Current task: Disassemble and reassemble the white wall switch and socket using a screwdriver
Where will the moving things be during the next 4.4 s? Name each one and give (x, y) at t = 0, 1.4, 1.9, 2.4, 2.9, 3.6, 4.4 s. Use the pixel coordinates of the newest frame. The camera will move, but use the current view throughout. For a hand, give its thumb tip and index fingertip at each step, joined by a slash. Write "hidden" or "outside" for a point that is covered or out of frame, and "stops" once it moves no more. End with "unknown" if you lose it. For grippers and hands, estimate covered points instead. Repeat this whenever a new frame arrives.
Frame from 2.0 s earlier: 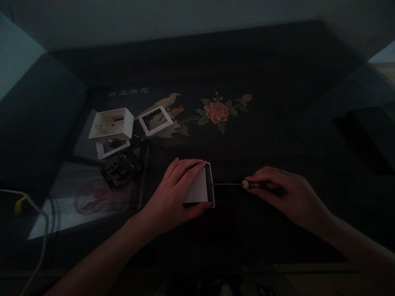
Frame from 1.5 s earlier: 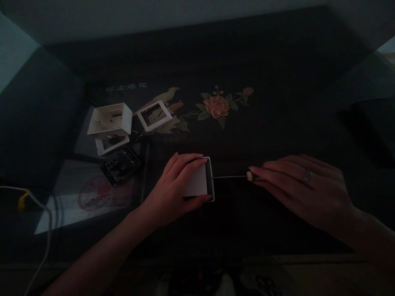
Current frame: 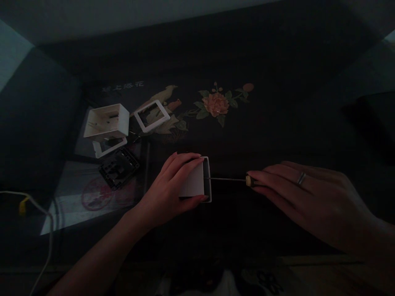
yellow and black screwdriver: (253, 181) (247, 181) (247, 183) (243, 182) (244, 189) (262, 256) (247, 269)
white-rimmed switch body with black interior: (193, 179) (191, 180) (192, 179) (188, 181) (186, 183) (208, 203) (221, 238)
white rectangular rocker cover: (196, 179) (194, 179) (194, 180) (192, 180) (193, 185) (214, 214) (225, 231)
left hand: (201, 190)/(205, 160) (201, 188)/(205, 161) (203, 195)/(204, 159) (201, 191)/(203, 161) (195, 192)/(205, 164) (215, 224)/(234, 197) (220, 235)/(244, 225)
right hand: (263, 183)/(250, 177) (248, 180)/(241, 182) (251, 183)/(239, 177) (240, 182)/(233, 185) (249, 192)/(239, 183) (269, 268)/(253, 249) (250, 272)/(241, 254)

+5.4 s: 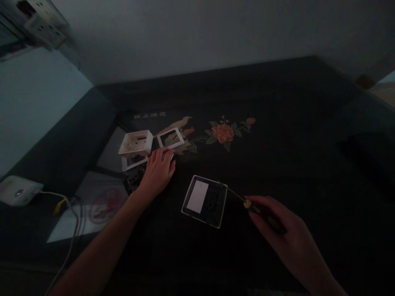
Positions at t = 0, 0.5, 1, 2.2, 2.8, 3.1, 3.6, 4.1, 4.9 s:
yellow and black screwdriver: (251, 206) (250, 187) (242, 197) (251, 190) (249, 187) (247, 183) (244, 180) (243, 183) (246, 179)
white-rimmed switch body with black interior: (205, 201) (207, 201) (205, 190) (198, 184) stops
white rectangular rocker cover: (197, 197) (199, 194) (203, 181) (203, 183) (204, 182) (204, 183) (204, 182) (204, 179) (172, 163)
left hand: (174, 162)/(178, 153) (207, 214)/(213, 192) (190, 206)/(196, 177) (208, 202)/(213, 165) (210, 201)/(212, 166) (210, 201)/(212, 167) (212, 200)/(211, 166) (210, 190)/(212, 166) (178, 171)/(181, 152)
right hand: (251, 212)/(245, 201) (245, 194)/(238, 185) (237, 205)/(231, 197) (258, 192)/(248, 187) (270, 191)/(248, 186) (268, 184)/(244, 190) (243, 183)/(237, 179) (245, 184)/(239, 181) (248, 181)/(243, 177)

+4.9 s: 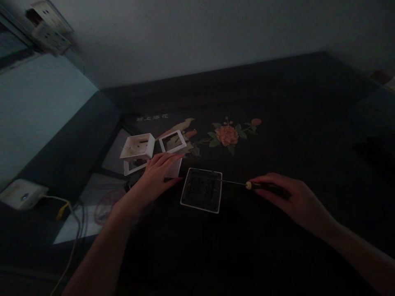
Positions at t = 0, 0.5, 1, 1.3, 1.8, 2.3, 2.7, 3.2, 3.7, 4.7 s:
yellow and black screwdriver: (253, 186) (253, 181) (254, 152) (250, 124) (241, 161) (236, 162) (211, 162) (213, 164) (215, 161) (204, 171)
left hand: (180, 176)/(183, 156) (197, 195)/(197, 160) (202, 207)/(203, 164) (203, 206)/(202, 166) stops
right hand: (256, 189)/(249, 183) (259, 188)/(252, 176) (265, 158)/(271, 140) (268, 126)/(283, 112) (247, 152)/(258, 133) (241, 155)/(249, 141) (200, 167)/(197, 150) (208, 154)/(195, 158) (208, 153)/(197, 149) (209, 173)/(187, 166)

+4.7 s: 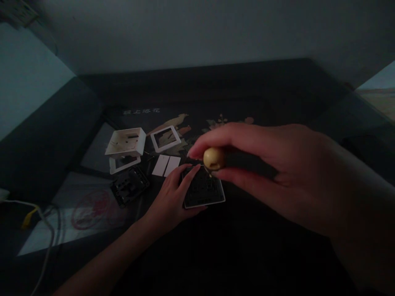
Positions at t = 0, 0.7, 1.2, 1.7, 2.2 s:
yellow and black screwdriver: (212, 168) (218, 158) (217, 157) (216, 157) (215, 162)
right hand: (218, 169)/(193, 161) (219, 153)/(197, 149) (216, 152)/(202, 147) (214, 152)/(202, 142) (204, 160)/(201, 142)

